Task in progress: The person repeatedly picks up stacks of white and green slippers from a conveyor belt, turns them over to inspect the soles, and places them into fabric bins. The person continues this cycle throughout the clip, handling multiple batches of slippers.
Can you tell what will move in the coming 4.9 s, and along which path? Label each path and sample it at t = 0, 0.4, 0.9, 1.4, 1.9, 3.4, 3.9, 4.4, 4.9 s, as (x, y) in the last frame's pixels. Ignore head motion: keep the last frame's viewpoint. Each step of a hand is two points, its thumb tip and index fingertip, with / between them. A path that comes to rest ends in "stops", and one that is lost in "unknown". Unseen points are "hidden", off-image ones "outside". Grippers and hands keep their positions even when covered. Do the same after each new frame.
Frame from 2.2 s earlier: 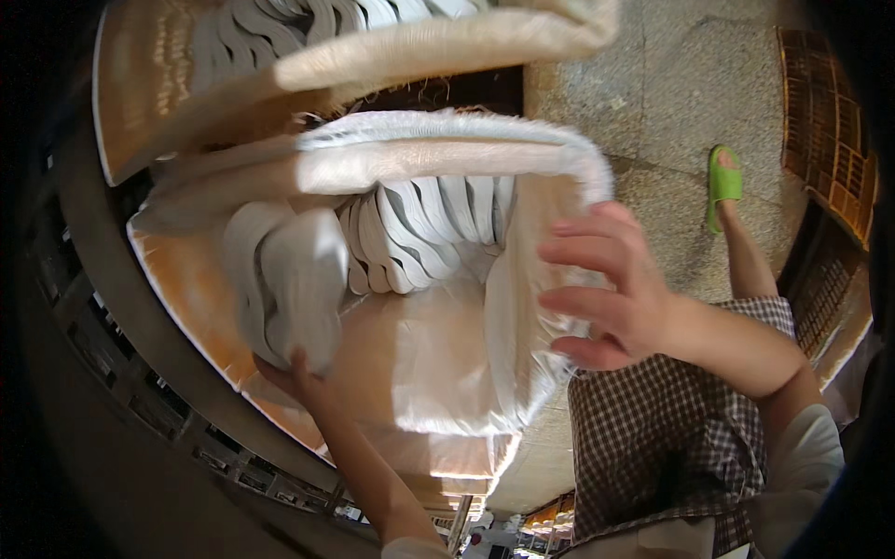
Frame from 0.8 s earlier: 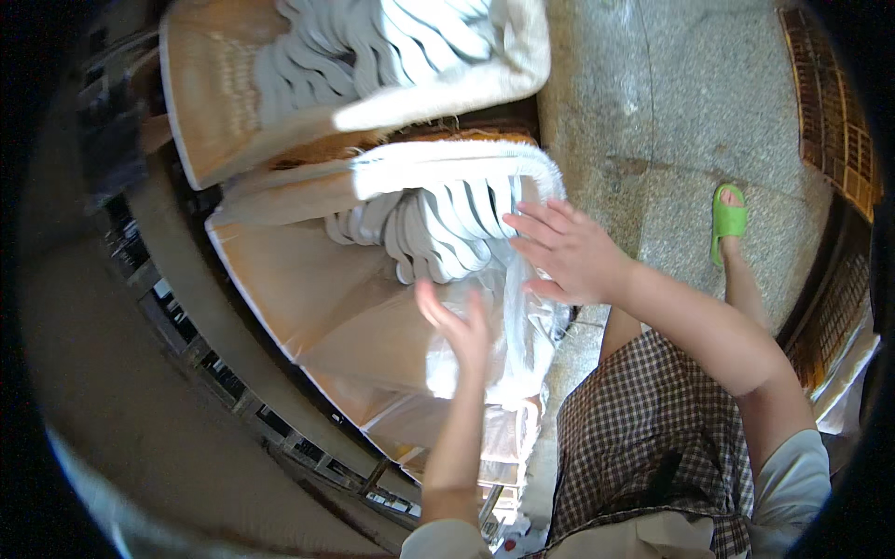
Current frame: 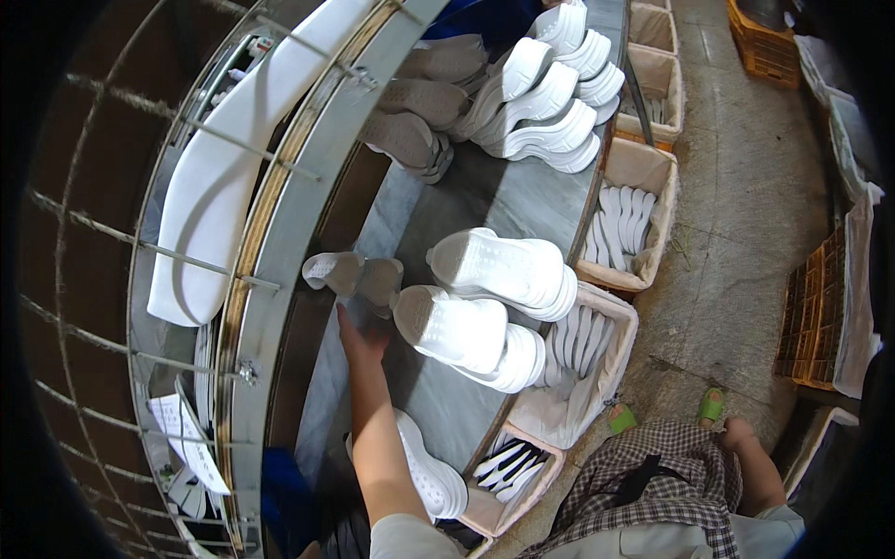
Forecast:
stack of three white soles: (352, 277) (374, 279) (366, 276) (434, 240) (729, 321) (701, 395) (711, 361) (710, 344) (706, 334)
left hand: (343, 308)/(355, 311) (368, 291)/(379, 282) (357, 287)/(365, 287) (405, 320)/(434, 294) (710, 430)/(682, 358) (674, 385)/(688, 383) (676, 374)/(694, 355) (663, 374)/(682, 344) (655, 355)/(676, 322)
right hand: (718, 439)/(725, 432) (701, 441)/(707, 432) (725, 421)/(728, 417) (697, 318)/(695, 287) (803, 354)/(736, 304) (753, 357)/(711, 391) (778, 354)/(737, 342) (779, 388)/(753, 326) (776, 413)/(757, 328)

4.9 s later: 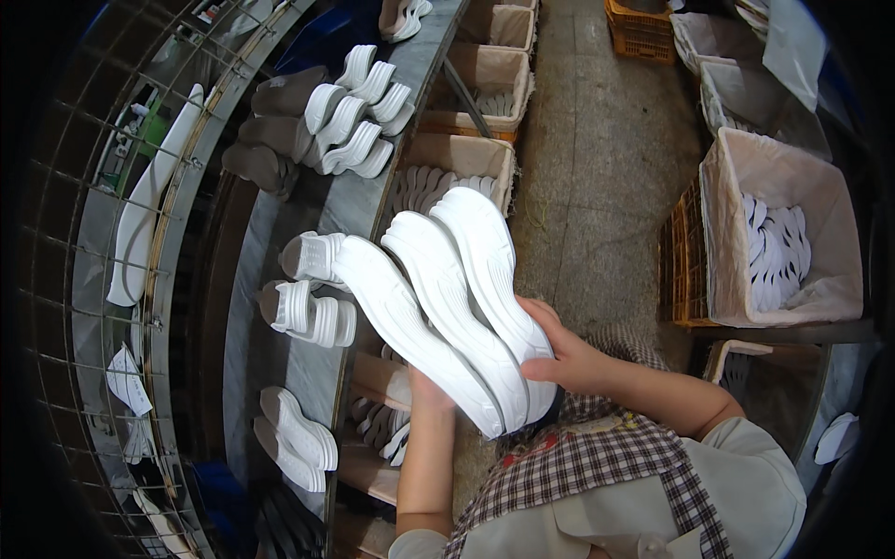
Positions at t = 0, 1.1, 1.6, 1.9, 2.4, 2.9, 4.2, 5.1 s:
stack of three white soles: (450, 307) (447, 310) (452, 317) (447, 323) (470, 326) (464, 330) (478, 315) (530, 308)
left hand: (416, 328)/(443, 300) (424, 331)/(436, 308) (424, 331)/(435, 312) (425, 333)/(435, 313) (434, 321)/(452, 306) (435, 329)/(455, 313) (432, 317)/(445, 285) unknown
right hand: (518, 371)/(509, 297) (516, 381)/(508, 304) (523, 377)/(513, 302) (522, 375)/(511, 302) (539, 308)/(507, 299) (521, 349)/(506, 306) (564, 303)/(519, 284) (566, 315)/(521, 305)

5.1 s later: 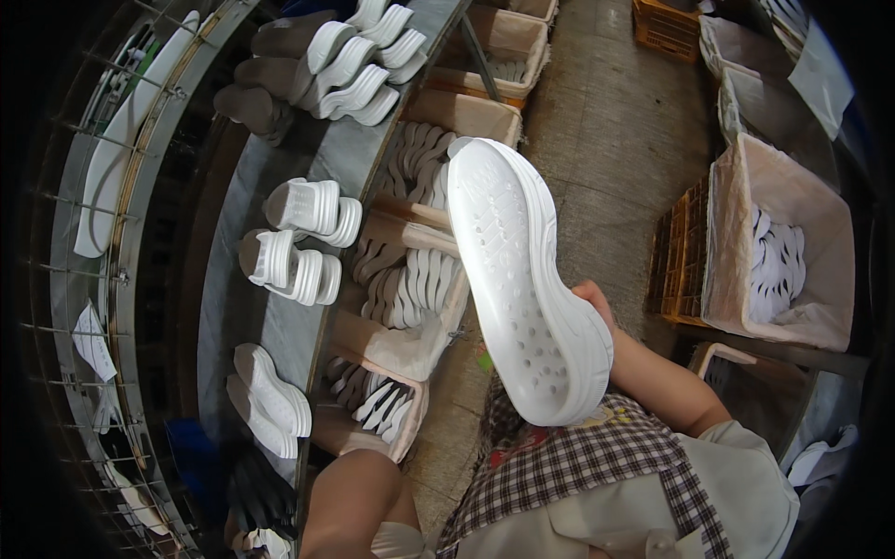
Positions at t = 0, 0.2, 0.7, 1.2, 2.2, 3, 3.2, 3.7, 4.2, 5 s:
stack of three white soles: (531, 282) (533, 284) (528, 284) (524, 294) (490, 325) (387, 346) (397, 344) (408, 342) (408, 346) (387, 319)
small stack of white soles: (267, 257) (267, 257) (267, 257) (267, 257) (385, 334) (325, 258) (322, 256) (319, 262) (332, 290) (346, 305)
right hand: (570, 295)/(522, 278) (571, 296)/(524, 277) (569, 296)/(521, 278) (576, 307)/(529, 278) (505, 343)/(494, 303) (408, 346)/(408, 328) (411, 348)/(411, 322) (417, 350)/(419, 321) (416, 348)/(418, 328) (399, 322)/(405, 305)

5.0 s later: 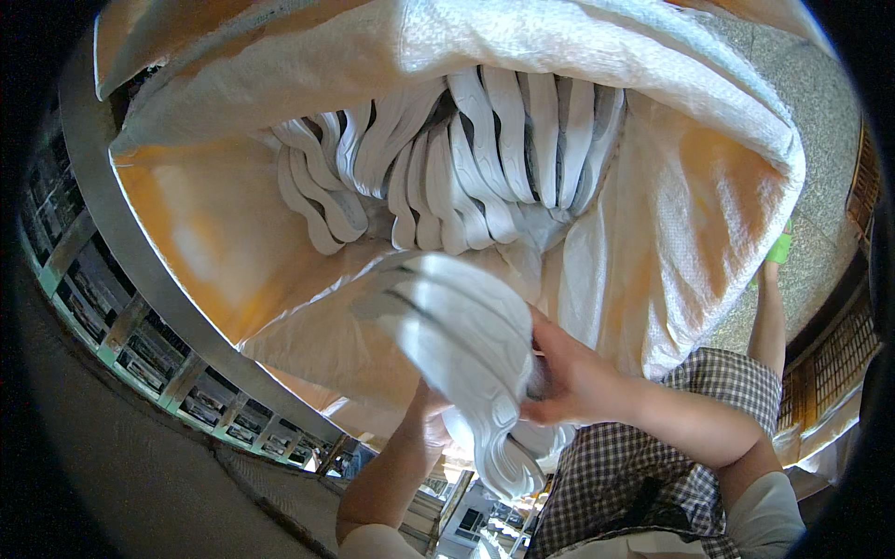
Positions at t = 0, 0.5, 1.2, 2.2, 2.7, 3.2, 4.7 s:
stack of three white soles: (461, 361) (249, 213) (296, 243) (301, 199) (303, 184) (290, 213) hidden
left hand: (482, 366)/(470, 309) (256, 213)/(203, 238) (285, 207)/(248, 199) (347, 245)/(307, 233) (332, 173)/(282, 159) (362, 140)/(310, 132) unknown
right hand: (508, 418)/(505, 305) (637, 329)/(637, 294) (660, 345)/(666, 318) (664, 345)/(674, 322) (656, 334)/(662, 319) (625, 344)/(629, 320) unknown

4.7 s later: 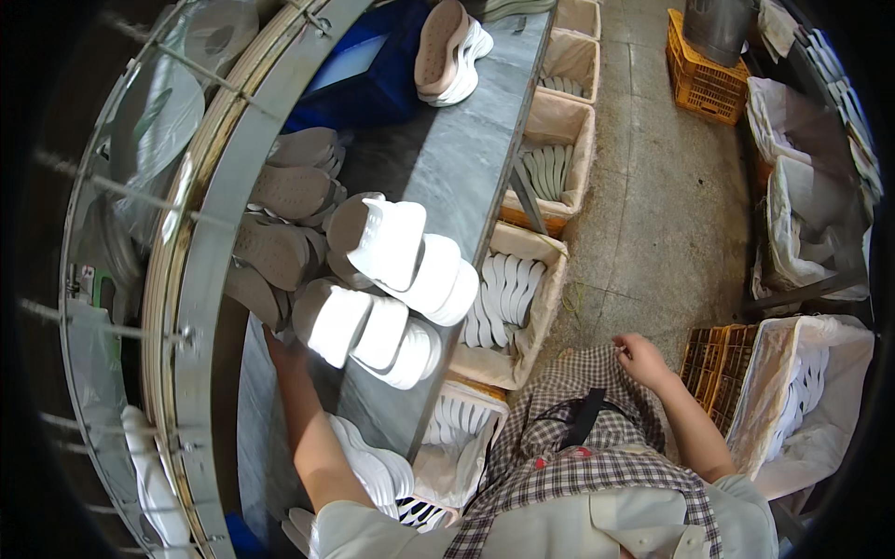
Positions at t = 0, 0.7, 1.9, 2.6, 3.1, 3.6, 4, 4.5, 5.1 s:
stack of four white soles with grey treads: (256, 296) (282, 379) (635, 342) (649, 344) (652, 337) (688, 310) (726, 308) (729, 307) (712, 302)
left hand: (267, 316)/(285, 306) (291, 423)/(299, 405) (596, 330)/(589, 315) (627, 300)/(634, 303) (631, 294)/(632, 306) unknown
right hand: (623, 357)/(620, 345) (606, 362)/(598, 353) (711, 332)/(659, 317) (703, 316)/(669, 333) (707, 313)/(666, 328) (758, 304)/(723, 282) (790, 312)/(747, 277) (792, 321)/(756, 278) (760, 364)/(740, 288)

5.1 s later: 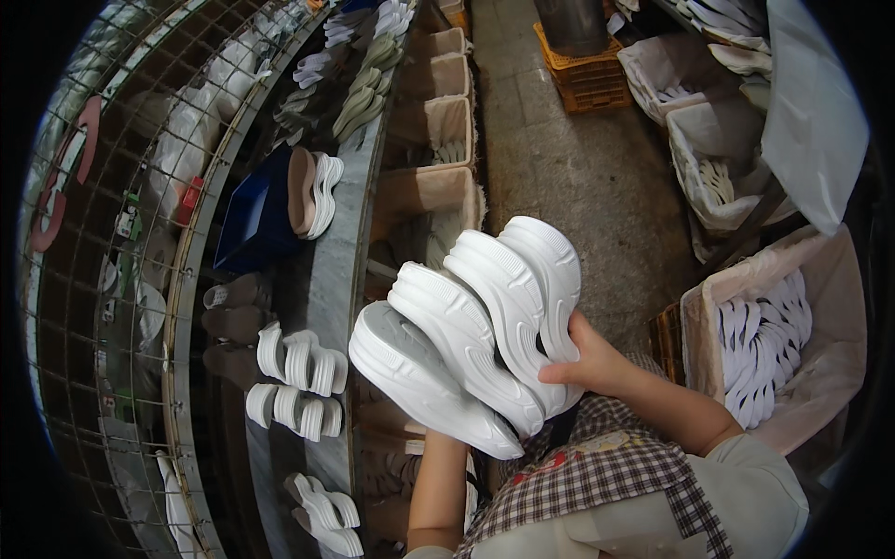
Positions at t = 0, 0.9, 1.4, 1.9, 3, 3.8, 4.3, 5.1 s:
stack of four white soles with grey treads: (468, 335) (495, 339) (504, 344) (494, 345) (503, 344) (484, 359) (449, 372) (428, 392)
right hand: (539, 377)/(542, 302) (546, 377)/(538, 299) (548, 366)/(533, 297) (543, 348)/(524, 277) (584, 349)/(554, 325) (577, 370)/(553, 337) (563, 361)/(495, 332) (647, 285)/(570, 261)

